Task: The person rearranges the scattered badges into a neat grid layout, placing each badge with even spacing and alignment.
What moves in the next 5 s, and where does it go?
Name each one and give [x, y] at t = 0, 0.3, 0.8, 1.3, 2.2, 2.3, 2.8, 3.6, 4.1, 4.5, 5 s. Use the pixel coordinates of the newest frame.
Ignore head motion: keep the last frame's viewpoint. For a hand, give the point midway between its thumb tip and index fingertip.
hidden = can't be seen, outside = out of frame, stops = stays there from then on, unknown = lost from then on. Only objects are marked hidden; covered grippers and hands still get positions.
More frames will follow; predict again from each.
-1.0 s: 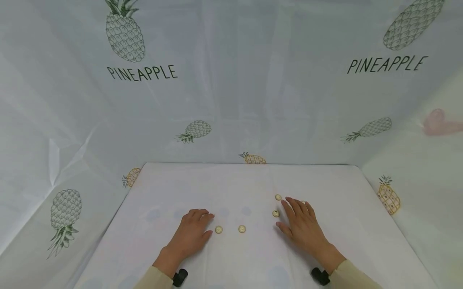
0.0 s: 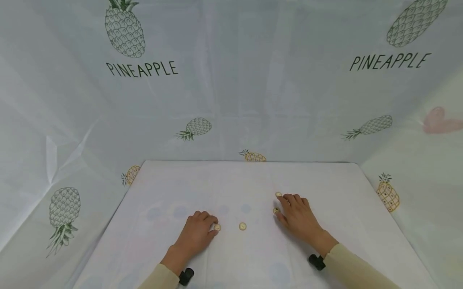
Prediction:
round gold badge: [276, 210] [276, 210] [276, 210] [275, 210] [275, 210] [274, 208] [275, 195] [267, 182] stops
right hand: [280, 207] [284, 207] [284, 211] [279, 214] [278, 212] [279, 210] [278, 197] [270, 185] [269, 185] [274, 181] [284, 187]

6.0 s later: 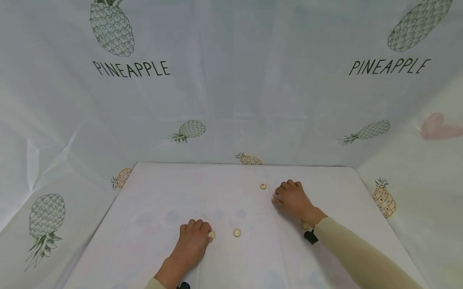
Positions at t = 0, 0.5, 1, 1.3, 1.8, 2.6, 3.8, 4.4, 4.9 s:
round gold badge: [274, 200] [274, 200] [274, 199] [274, 199] [269, 187] [250, 185] stops
right hand: [277, 200] [278, 202] [277, 203] [277, 203] [274, 190] [254, 187] [249, 189] [268, 182] [290, 189]

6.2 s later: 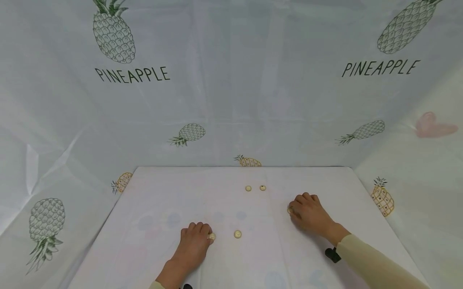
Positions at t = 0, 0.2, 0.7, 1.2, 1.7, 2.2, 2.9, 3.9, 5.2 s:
round gold badge: [290, 210] [290, 210] [289, 210] [287, 208] [279, 200] [265, 191] [241, 187] [230, 189] [233, 189]
right hand: [294, 214] [295, 214] [294, 214] [292, 211] [284, 202] [271, 193] [245, 190] [234, 191] [287, 190]

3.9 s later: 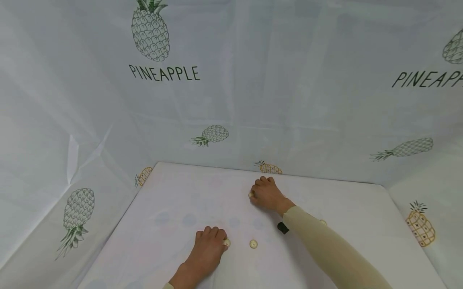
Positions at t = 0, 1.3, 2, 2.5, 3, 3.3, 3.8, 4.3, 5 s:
round gold badge: hidden hidden [325, 223] [324, 220] [323, 219] [323, 219] [322, 220] [306, 211] [287, 210]
right hand: [253, 197] [311, 204] [329, 224] [332, 223] [328, 224] [327, 224] [326, 224] [312, 216] [291, 214]

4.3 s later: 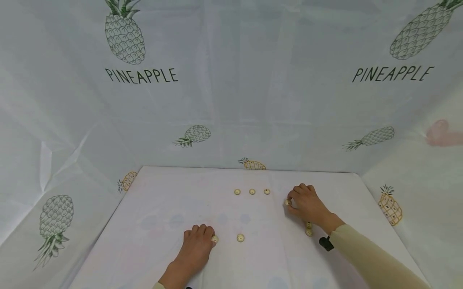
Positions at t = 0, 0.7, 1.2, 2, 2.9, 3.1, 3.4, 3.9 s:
round gold badge: [287, 202] [269, 203] stops
right hand: [293, 206] [274, 206] [272, 207] [271, 208] [280, 207] [278, 212] [283, 219] [315, 225]

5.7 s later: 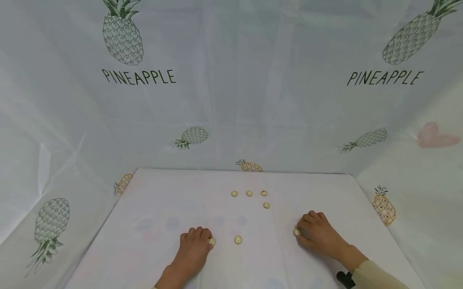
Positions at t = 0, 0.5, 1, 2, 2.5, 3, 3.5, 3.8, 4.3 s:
round gold badge: [297, 232] [276, 212] [263, 204] [250, 205] stops
right hand: [300, 236] [280, 217] [267, 208] [253, 209] [253, 209] [253, 209] [276, 203] [298, 210] [313, 225]

